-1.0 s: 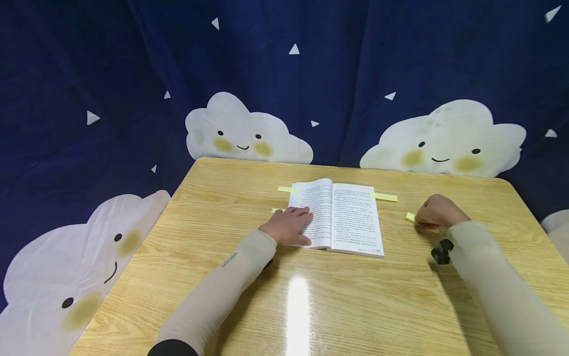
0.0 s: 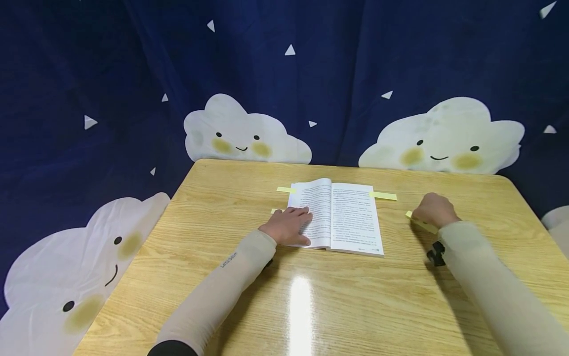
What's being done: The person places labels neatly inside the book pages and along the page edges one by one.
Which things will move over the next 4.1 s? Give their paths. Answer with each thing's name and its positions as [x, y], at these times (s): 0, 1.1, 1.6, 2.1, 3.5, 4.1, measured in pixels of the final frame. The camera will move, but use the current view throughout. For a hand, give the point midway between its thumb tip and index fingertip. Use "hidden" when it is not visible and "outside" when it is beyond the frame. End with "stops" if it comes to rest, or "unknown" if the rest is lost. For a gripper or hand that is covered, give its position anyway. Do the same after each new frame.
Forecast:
yellow sticky label: [410, 214] hidden hidden [411, 215] [391, 211] [379, 212]

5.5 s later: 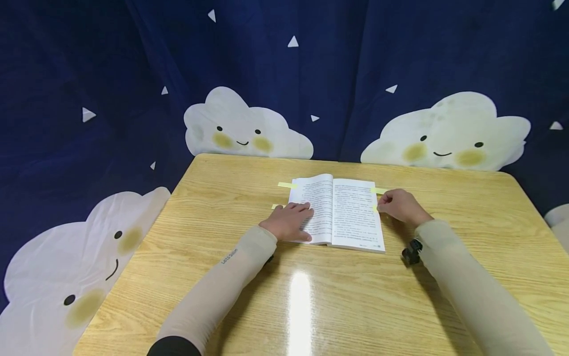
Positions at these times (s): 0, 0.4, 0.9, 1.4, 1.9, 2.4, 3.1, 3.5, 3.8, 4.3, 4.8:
yellow sticky label: [377, 208] [377, 207] [382, 209] [380, 210] [382, 208] [389, 210] stops
right hand: [381, 208] [384, 208] [384, 210] [382, 212] [385, 215] [399, 208] [440, 217] [445, 218] [447, 218] [445, 218] [437, 217]

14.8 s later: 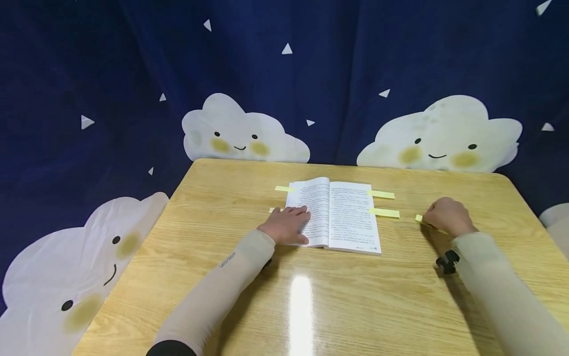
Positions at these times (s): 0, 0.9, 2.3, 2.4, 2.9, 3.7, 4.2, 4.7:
yellow sticky label: [420, 218] hidden [420, 218] [418, 220] [398, 224] [380, 236] stops

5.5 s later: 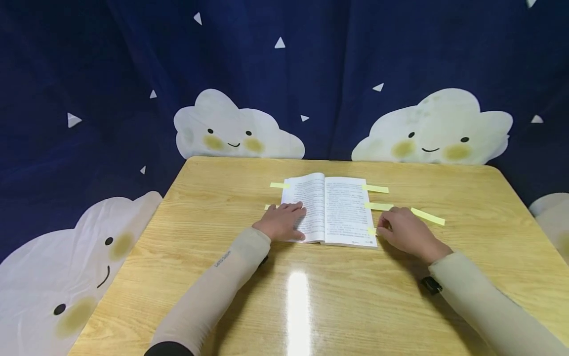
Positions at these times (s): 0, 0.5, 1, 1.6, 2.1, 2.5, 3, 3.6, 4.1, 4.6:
yellow sticky label: [373, 231] hidden hidden hidden hidden hidden [395, 233] stops
left hand: [308, 223] [308, 223] [308, 224] [307, 225] [308, 222] [308, 220] [307, 218] [283, 199] [270, 212] [286, 207]
right hand: [380, 230] [376, 235] [377, 233] [374, 238] [362, 243] [351, 236] [330, 224] [325, 223] [322, 221] [321, 216]

